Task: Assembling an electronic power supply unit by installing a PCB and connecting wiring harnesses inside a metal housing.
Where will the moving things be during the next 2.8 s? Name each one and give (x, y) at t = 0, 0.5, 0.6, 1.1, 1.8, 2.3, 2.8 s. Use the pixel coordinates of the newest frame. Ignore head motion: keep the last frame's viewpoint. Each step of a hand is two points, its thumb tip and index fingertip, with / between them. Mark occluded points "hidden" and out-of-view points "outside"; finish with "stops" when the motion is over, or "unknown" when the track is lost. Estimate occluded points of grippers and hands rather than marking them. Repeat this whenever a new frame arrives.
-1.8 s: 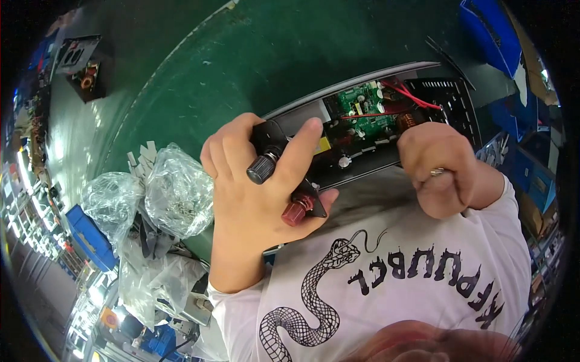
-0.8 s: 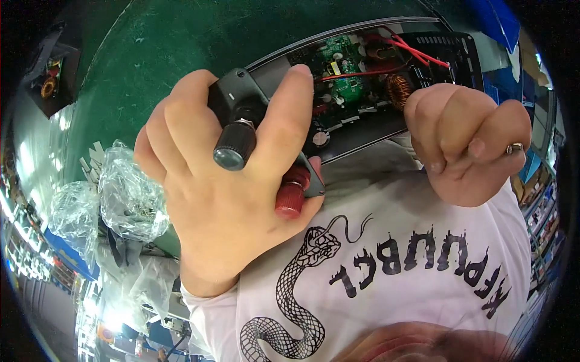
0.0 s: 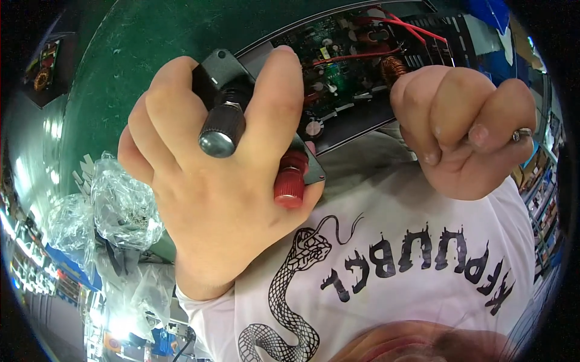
black end panel with fan and terminals: (256, 122) (257, 124) (258, 123) (220, 155) (169, 198) (150, 187) (150, 187)
small silver screws: (521, 135) (515, 138) (512, 135) (482, 128) (356, 156) (338, 192) (333, 184)
left hand: (267, 151)/(278, 60) (316, 161)/(293, 62) (317, 159)/(297, 62) (255, 166)/(234, 97) (233, 234)/(91, 198) (235, 227)/(191, 238) (330, 200)/(335, 193)
right hand: (537, 175)/(483, 147) (523, 174)/(474, 153) (521, 171)/(474, 150) (509, 151)/(449, 129) (345, 156)/(329, 156) (346, 197)/(349, 187) (343, 189)/(348, 181)

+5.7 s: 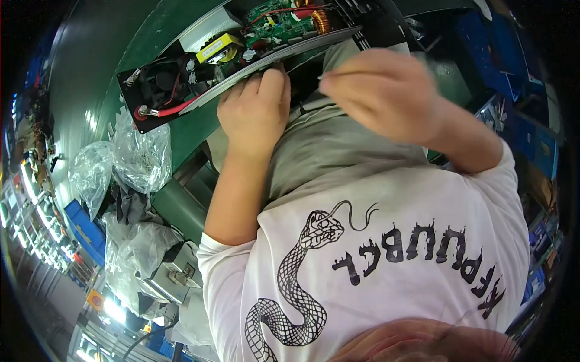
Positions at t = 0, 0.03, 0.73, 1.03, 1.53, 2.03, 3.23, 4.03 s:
open power supply housing with circuit board: (249, 38) (252, 37) (257, 39) (255, 34) (253, 30) (265, 56) (253, 48) (260, 38)
left hand: (283, 73)/(280, 74) (284, 72)/(280, 75) (279, 71)/(275, 72) (277, 62)/(266, 49) (276, 61)/(262, 51) (288, 108)/(278, 96) (291, 86)/(288, 72) (292, 82)/(293, 74)
right hand: (350, 78)/(341, 63) (330, 94)/(319, 84) (319, 65)/(309, 54) (319, 58)/(311, 48) (326, 52)/(334, 44) (346, 83)/(340, 65) (336, 59)/(318, 45) (330, 60)/(333, 60)

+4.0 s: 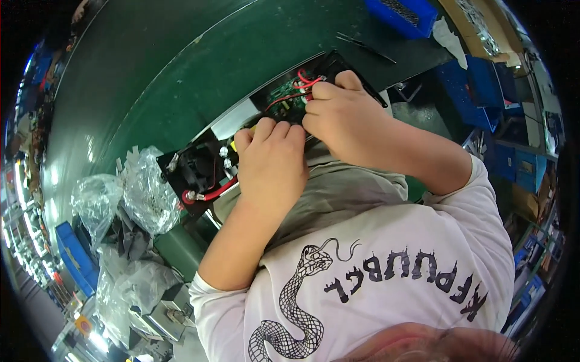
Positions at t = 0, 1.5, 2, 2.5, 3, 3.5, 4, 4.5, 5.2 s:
open power supply housing with circuit board: (270, 113) (250, 119) (250, 119) (250, 119) (253, 121) (253, 123) stops
metal tweezers: (367, 48) (367, 48) (367, 48) (367, 48) (368, 21) (336, 58) (298, 107) (307, 126) (301, 128)
left hand: (293, 151)/(294, 144) (276, 183)/(268, 185) (274, 174)/(264, 185) (249, 185)/(244, 190) (271, 164)/(274, 149) (279, 169)/(271, 155) (278, 168)/(272, 160) (276, 169)/(271, 161) (277, 167)/(271, 156)
right hand: (324, 133)/(327, 132) outside outside outside (377, 33)/(376, 31) (343, 117)/(324, 108) (334, 104)/(321, 93) (342, 128)/(324, 119) (333, 128)/(326, 122)

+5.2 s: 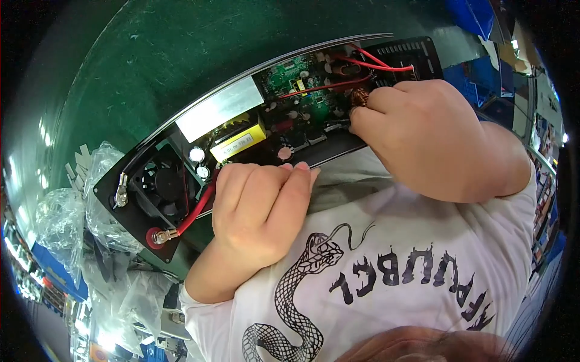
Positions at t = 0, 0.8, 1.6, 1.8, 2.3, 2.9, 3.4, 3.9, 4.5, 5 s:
open power supply housing with circuit board: (275, 119) (277, 120) (278, 117) (276, 117) (280, 118) (278, 107) (282, 103) (284, 100) (245, 87) (250, 86)
metal tweezers: (344, 127) (348, 126) (352, 114) (347, 123) (402, 61) (440, 17) outside (400, 7) hidden hidden
left hand: (305, 175)/(304, 168) (306, 176)/(303, 168) (305, 176)/(305, 168) (303, 175)/(304, 167) (302, 174)/(303, 169) (306, 162)/(301, 158) (339, 129)/(333, 107) (353, 125)/(344, 106) (336, 73)/(309, 47) (333, 80)/(306, 51)
right hand: (386, 135)/(379, 126) (390, 136)/(387, 131) (408, 133)/(392, 116) (397, 142)/(389, 133) (388, 162)/(388, 148) (453, 34)/(449, 20) (417, 13)/(415, 2) (411, 11)/(412, 1) (410, 77)/(389, 55) (345, 77)/(350, 47)

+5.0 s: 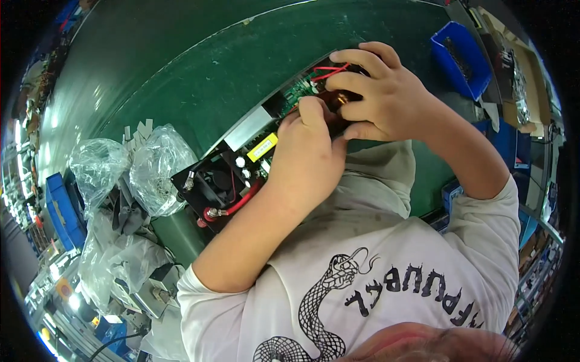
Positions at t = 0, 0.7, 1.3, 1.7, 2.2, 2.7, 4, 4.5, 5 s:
open power supply housing with circuit board: (283, 127) (281, 124) (288, 132) (282, 131) (287, 133) (287, 133) (296, 127) (291, 121) (293, 128)
left hand: (340, 137)/(324, 113) (342, 145)/(330, 124) (343, 149)/(332, 126) (346, 148)/(336, 125) (244, 212)/(244, 217) (166, 189)/(163, 189) (156, 181)/(151, 179) (155, 181)/(150, 178) (158, 184)/(154, 185)
right hand: (348, 136)/(356, 115) (346, 137)/(360, 116) (386, 130)/(357, 100) (371, 133)/(348, 97) (467, 171)/(424, 101) (425, 189)/(393, 135) (354, 136)/(351, 117) (349, 130)/(347, 107) (376, 142)/(381, 120)

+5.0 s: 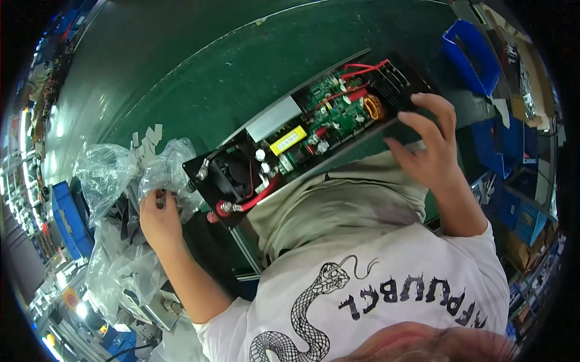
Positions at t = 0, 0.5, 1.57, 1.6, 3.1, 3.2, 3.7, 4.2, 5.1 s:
open power supply housing with circuit board: (310, 127) (311, 132) (304, 122) (304, 122) (304, 122) (304, 122) (304, 122) (303, 133) (295, 110)
small silver screw: hidden (160, 205) (222, 236) (249, 237) (307, 160) (309, 160) (307, 161) hidden hidden
left hand: (166, 192)/(162, 194) (164, 195)/(161, 196) (211, 232)/(209, 228) (246, 239)/(245, 236) (295, 208)/(296, 211) (295, 208)/(296, 213) (302, 211)/(297, 217) (289, 217)/(279, 221) (296, 217)/(287, 214)
right hand: (393, 138)/(399, 113) (365, 149)/(355, 118) (365, 204)/(370, 198) (354, 222)/(355, 220) (317, 167)/(313, 168) (318, 169)/(313, 169) (311, 163)/(318, 163) (324, 168)/(318, 168) (325, 150)/(314, 139)

